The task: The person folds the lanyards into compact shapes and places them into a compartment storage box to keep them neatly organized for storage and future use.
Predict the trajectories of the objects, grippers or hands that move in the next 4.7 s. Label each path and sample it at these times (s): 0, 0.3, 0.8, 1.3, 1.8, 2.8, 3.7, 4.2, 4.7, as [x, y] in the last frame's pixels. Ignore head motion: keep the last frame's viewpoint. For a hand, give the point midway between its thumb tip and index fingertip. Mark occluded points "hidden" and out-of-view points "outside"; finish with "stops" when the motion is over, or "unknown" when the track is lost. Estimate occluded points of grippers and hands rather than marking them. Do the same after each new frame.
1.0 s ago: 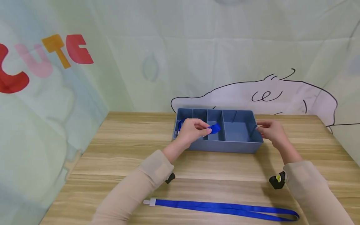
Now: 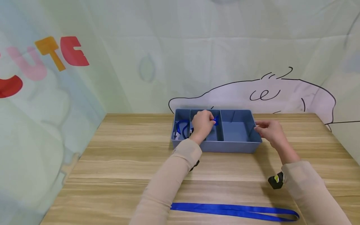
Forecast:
blue lanyard with clip: [215, 121] [218, 124] [218, 129] [214, 130] stops
blue lanyard with clip: [224, 209] [224, 209] [224, 209] [224, 209] [224, 209] [199, 211] [207, 185] [206, 177] [209, 170]
left hand: [208, 120] [210, 125] [210, 129] [204, 122] [188, 177] [186, 209] [174, 185] [159, 181] [151, 176]
right hand: [247, 126] [248, 125] [248, 126] [247, 126] [240, 132] [199, 208] [213, 187] [232, 175] [249, 168]

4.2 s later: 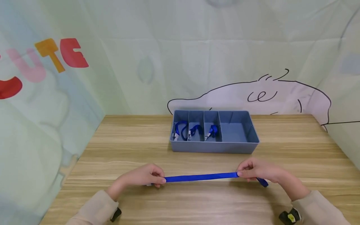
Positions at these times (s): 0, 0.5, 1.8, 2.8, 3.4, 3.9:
blue lanyard with clip: [205, 177] [208, 170] [214, 157] [220, 167] [216, 168] [210, 163]
left hand: [158, 182] [150, 176] [147, 160] [176, 154] [205, 152] [204, 150]
right hand: [230, 175] [247, 168] [270, 152] [257, 132] [214, 148] [209, 151]

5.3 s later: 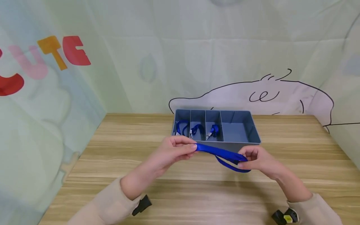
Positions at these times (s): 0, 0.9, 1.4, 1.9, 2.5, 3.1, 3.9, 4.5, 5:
left hand: [190, 147] [184, 149] [183, 151] [183, 152] [183, 153] [183, 154] [176, 149] [180, 157] [181, 155]
right hand: [231, 162] [244, 162] [235, 155] [234, 150] [235, 154] [248, 143] [239, 148] [245, 152] [237, 151]

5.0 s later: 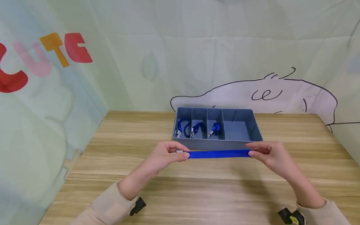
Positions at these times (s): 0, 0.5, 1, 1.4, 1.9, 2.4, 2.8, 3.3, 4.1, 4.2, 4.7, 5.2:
left hand: [183, 153] [186, 156] [186, 154] [197, 153] [207, 157] [206, 154] [204, 155] [201, 152] [198, 154] [198, 154] [199, 156] [201, 156]
right hand: [239, 149] [239, 152] [238, 149] [225, 152] [210, 157] [208, 154] [210, 155] [216, 159] [224, 150] [222, 151] stops

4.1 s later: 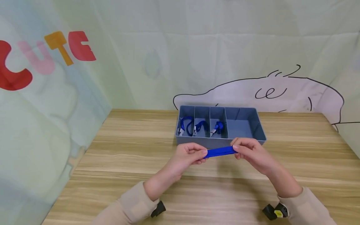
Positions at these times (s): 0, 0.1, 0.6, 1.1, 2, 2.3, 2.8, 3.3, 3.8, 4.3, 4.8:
left hand: [200, 152] [200, 152] [202, 155] [204, 155] [209, 152] [209, 153] [209, 151] [209, 155] stops
right hand: [226, 148] [225, 150] [223, 149] [223, 150] [215, 152] [211, 152] stops

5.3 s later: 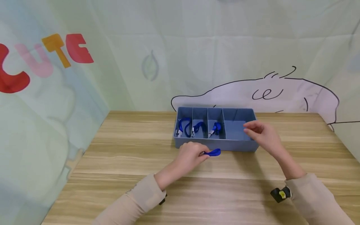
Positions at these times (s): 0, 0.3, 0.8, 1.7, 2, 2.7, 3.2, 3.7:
blue lanyard with clip: [213, 153] [212, 151] [213, 146] [229, 132] [235, 127] [244, 121] [242, 131] [244, 135]
left hand: [204, 154] [203, 152] [204, 147] [220, 135] [226, 129] [235, 123] [231, 130] [235, 130]
right hand: [236, 129] [250, 121] [249, 124] stops

